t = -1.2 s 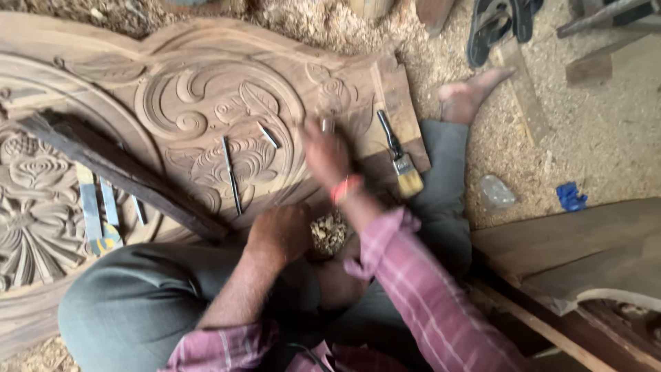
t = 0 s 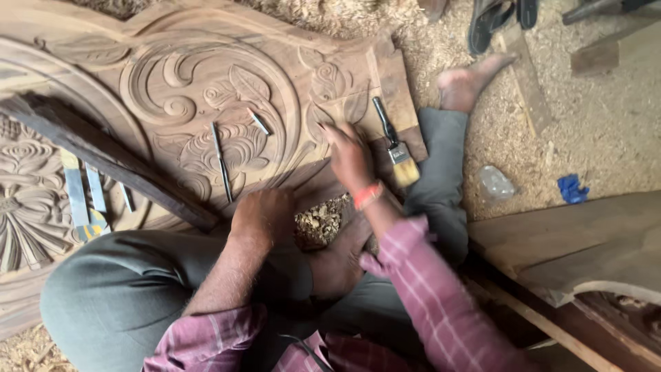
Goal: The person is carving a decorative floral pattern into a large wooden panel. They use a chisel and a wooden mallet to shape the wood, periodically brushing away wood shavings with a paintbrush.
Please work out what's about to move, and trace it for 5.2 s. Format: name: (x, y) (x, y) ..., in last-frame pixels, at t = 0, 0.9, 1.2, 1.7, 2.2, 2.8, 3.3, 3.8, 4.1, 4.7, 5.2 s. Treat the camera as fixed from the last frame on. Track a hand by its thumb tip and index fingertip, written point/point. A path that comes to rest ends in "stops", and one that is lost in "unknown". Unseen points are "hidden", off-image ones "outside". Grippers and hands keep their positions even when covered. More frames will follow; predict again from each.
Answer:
long thin metal chisel: (221, 162) (221, 162) (221, 162) (221, 162) (221, 162) (221, 162) (221, 162) (221, 162) (221, 162) (221, 162) (209, 148)
small reddish sandpaper piece: hidden hidden hidden hidden hidden hidden hidden (352, 176) (370, 148) stops
left hand: (285, 208)/(284, 206) (267, 196)/(265, 197) (221, 144)/(219, 120) (224, 145)/(228, 106) (235, 148)/(235, 109) (244, 146)/(250, 115) (250, 148)/(256, 120) (237, 152)/(248, 128) (148, 168)/(156, 146) (219, 168)/(199, 166) (205, 163)/(202, 163)
right hand: (334, 139)/(321, 121) (330, 179)/(311, 163) (328, 182)/(309, 171) (309, 192)/(291, 184) (312, 186)/(299, 182) (291, 195)/(285, 193) (286, 204)/(276, 200) (355, 165)/(355, 154) (375, 164)/(387, 139) (385, 164)/(411, 144) (358, 174)/(361, 157)

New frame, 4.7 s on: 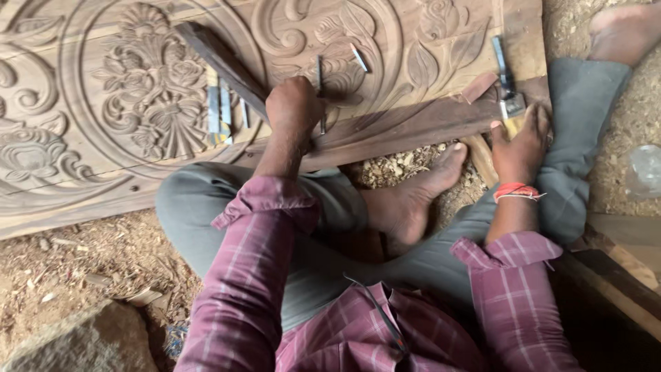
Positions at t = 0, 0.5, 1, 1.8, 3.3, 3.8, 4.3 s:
dark wooden mallet: (236, 74) (236, 74) (230, 70) (537, 116) (512, 124) (488, 124) (463, 123)
long thin metal chisel: (320, 91) (313, 72) (218, 95) (380, 120) hidden hidden hidden
left hand: (320, 103)/(304, 100) (308, 85)/(305, 86) (235, 104)/(219, 69) (400, 100)/(408, 91) (406, 102)/(404, 100) (406, 114)/(412, 109) (398, 115)/(408, 108)
right hand: (495, 122)/(537, 99) (459, 123)/(466, 103) (267, 129)/(267, 91) (505, 147)/(541, 120) (492, 144)/(530, 119) (470, 147)/(507, 119) (450, 151)/(481, 120)

